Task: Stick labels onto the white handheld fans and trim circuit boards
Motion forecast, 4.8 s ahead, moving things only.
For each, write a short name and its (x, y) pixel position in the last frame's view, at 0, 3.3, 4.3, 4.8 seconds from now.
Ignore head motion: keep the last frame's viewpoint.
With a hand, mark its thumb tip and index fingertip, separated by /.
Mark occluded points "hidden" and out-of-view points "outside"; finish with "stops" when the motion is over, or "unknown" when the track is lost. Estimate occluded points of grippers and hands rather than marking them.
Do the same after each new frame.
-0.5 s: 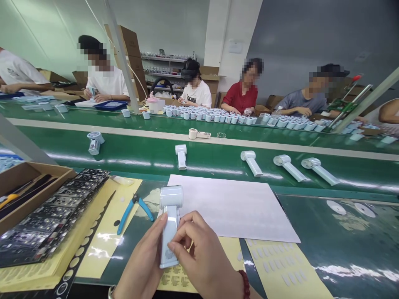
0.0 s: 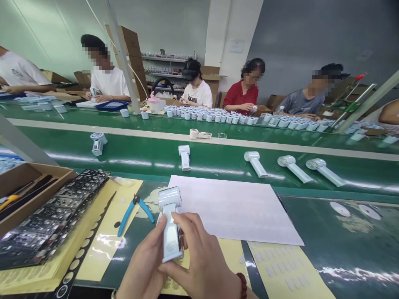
white handheld fan: (170, 223) (182, 161) stops
white handheld fan: (98, 144) (162, 230) (161, 234) (159, 234)
left hand: (169, 216)/(177, 213) (172, 223)/(169, 223) (171, 223)/(168, 224) (166, 233)/(167, 227)
right hand: (163, 271)/(168, 216) (182, 265)/(191, 226) (168, 268)/(175, 222) (193, 239)/(196, 217)

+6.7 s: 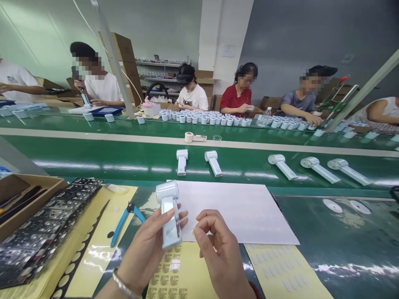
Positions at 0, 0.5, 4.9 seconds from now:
white handheld fan: (169, 213) (167, 159) (187, 155)
left hand: (177, 211)/(178, 204) (168, 152)/(168, 154) unknown
right hand: (196, 229)/(193, 237) (169, 255)/(167, 214) (210, 230)/(209, 196)

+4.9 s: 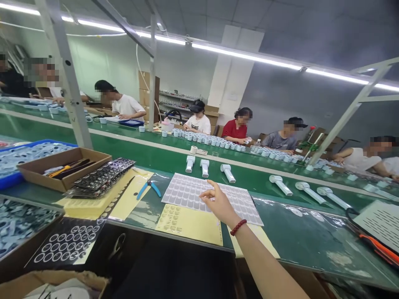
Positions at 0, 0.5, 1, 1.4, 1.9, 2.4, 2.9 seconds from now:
large white sheet of gray stickers: (211, 199) (211, 199) (207, 190) (217, 187) (231, 192) (232, 193) (234, 194)
right hand: (202, 198)/(205, 181) (226, 217)/(225, 190) (227, 220)/(224, 198) (260, 223)/(268, 199) (260, 219)/(260, 203) (259, 216)/(259, 202) (261, 214)/(261, 200)

